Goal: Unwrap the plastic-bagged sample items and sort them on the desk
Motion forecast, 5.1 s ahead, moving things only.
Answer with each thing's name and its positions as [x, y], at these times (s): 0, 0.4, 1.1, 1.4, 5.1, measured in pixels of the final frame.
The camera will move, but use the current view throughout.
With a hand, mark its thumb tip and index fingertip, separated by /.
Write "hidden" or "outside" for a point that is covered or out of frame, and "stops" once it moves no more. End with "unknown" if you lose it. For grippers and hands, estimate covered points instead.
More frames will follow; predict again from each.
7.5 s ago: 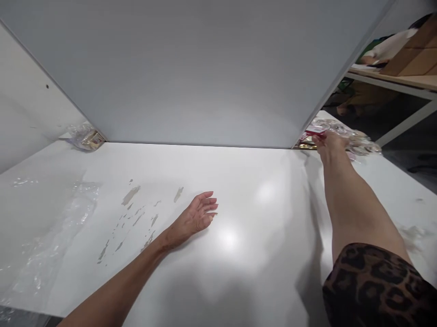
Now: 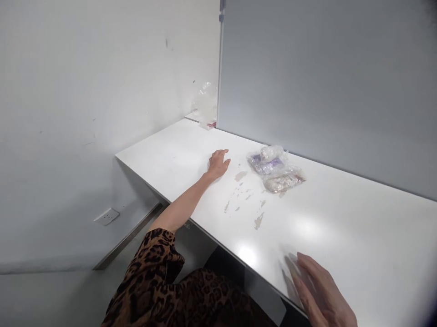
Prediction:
clear plastic bag of gold sachets: [283, 182] [283, 182] [316, 188] [353, 219] [325, 235]
gold foil sachets: [283, 183] [283, 183] [317, 191] [343, 219] [336, 200]
left hand: [227, 158]/[227, 149] [261, 166]/[261, 160] [321, 171]/[306, 178] [371, 198]/[347, 200] [332, 204]/[315, 199]
right hand: [297, 281]/[294, 259] [297, 278]/[290, 262] [319, 234]/[331, 217] unknown

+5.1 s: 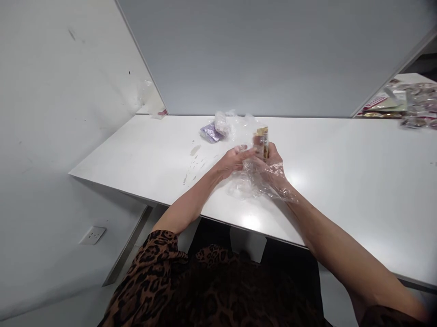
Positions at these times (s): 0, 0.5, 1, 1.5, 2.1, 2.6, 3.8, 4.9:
clear plastic bag of gold sachets: [259, 173] [250, 166] [256, 172] [245, 165] [235, 147] [254, 132] hidden [151, 160]
gold foil sachets: [262, 144] [256, 145] [261, 138] [253, 164] [253, 164] [253, 164] [253, 170] [291, 152]
left hand: [254, 146]/[251, 148] [240, 144]/[240, 146] [249, 150]/[247, 151] [236, 144]/[235, 141] [230, 126]/[233, 121] [251, 108]/[259, 104] unknown
right hand: [247, 156]/[258, 148] [261, 143]/[260, 144] [260, 148]/[269, 137] [268, 142]/[271, 145] [260, 143]/[259, 146] [280, 136]/[280, 143] [254, 154]/[254, 149] [254, 157]/[253, 151]

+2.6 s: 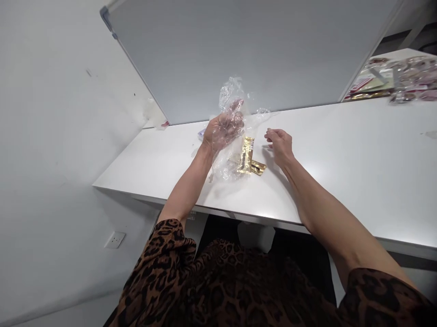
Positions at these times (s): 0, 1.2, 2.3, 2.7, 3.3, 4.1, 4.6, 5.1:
clear plastic bag of gold sachets: [231, 127] hidden [157, 164] stops
gold foil sachets: [250, 159] [245, 163] [276, 142] [258, 158] stops
clear plastic bag of round samples: [213, 124] [213, 124] [215, 126] [223, 126] [237, 151] [258, 130] [240, 125] [262, 118]
right hand: [267, 129]/[267, 135] [245, 149]/[246, 144] [246, 151]/[245, 146] [244, 146]/[249, 128] [239, 149]/[239, 147] [284, 119]/[281, 129] [256, 131]/[258, 136] [280, 126]/[276, 127]

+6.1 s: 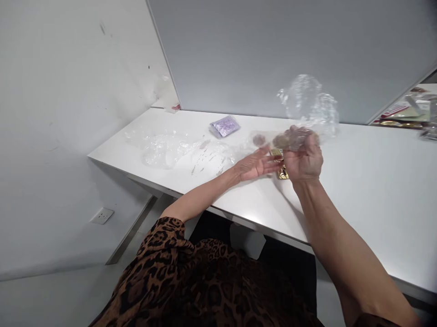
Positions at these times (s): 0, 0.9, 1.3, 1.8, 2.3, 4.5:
clear plastic bag of round samples: [306, 116] [259, 149] [294, 145] [305, 144] [304, 144] [303, 102]
left hand: [273, 148]/[276, 148] [265, 152]/[256, 138] [264, 138]/[256, 137] [268, 155]/[267, 146] [258, 142]/[257, 143] [248, 128]/[251, 130]
right hand: [308, 131]/[306, 133] [272, 140]/[275, 147] [305, 129]/[305, 137] [325, 133]/[318, 137] [334, 130]/[331, 136] [308, 90]/[327, 103]

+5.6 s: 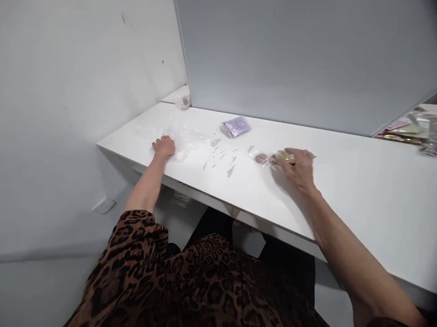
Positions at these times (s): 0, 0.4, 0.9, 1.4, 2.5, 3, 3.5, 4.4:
gold foil sachets: [285, 159] [307, 159] [330, 166] [330, 166] [330, 166] [330, 166] [330, 166] hidden
small round wrapped samples: [264, 159] [281, 154] [293, 153] [314, 151] stops
purple packets: [236, 127] [236, 127] [239, 124] [266, 133] [284, 164] [275, 153] [259, 142] hidden
clear plastic bag of purple packets: [236, 127] [236, 127] [239, 124] [271, 130] [290, 164] [270, 161] [252, 151] [261, 164]
left hand: [173, 142]/[168, 140] [187, 129]/[181, 116] [239, 133]/[232, 123] [264, 132]/[267, 135] [279, 158]/[281, 163] [265, 133]/[283, 149] [236, 126]/[260, 135] unknown
right hand: [279, 158]/[281, 152] [271, 161]/[265, 161] [275, 157]/[271, 155] [291, 141]/[286, 139] [294, 143]/[285, 143] [266, 161]/[275, 134] [267, 160]/[259, 159] [321, 135]/[324, 136]

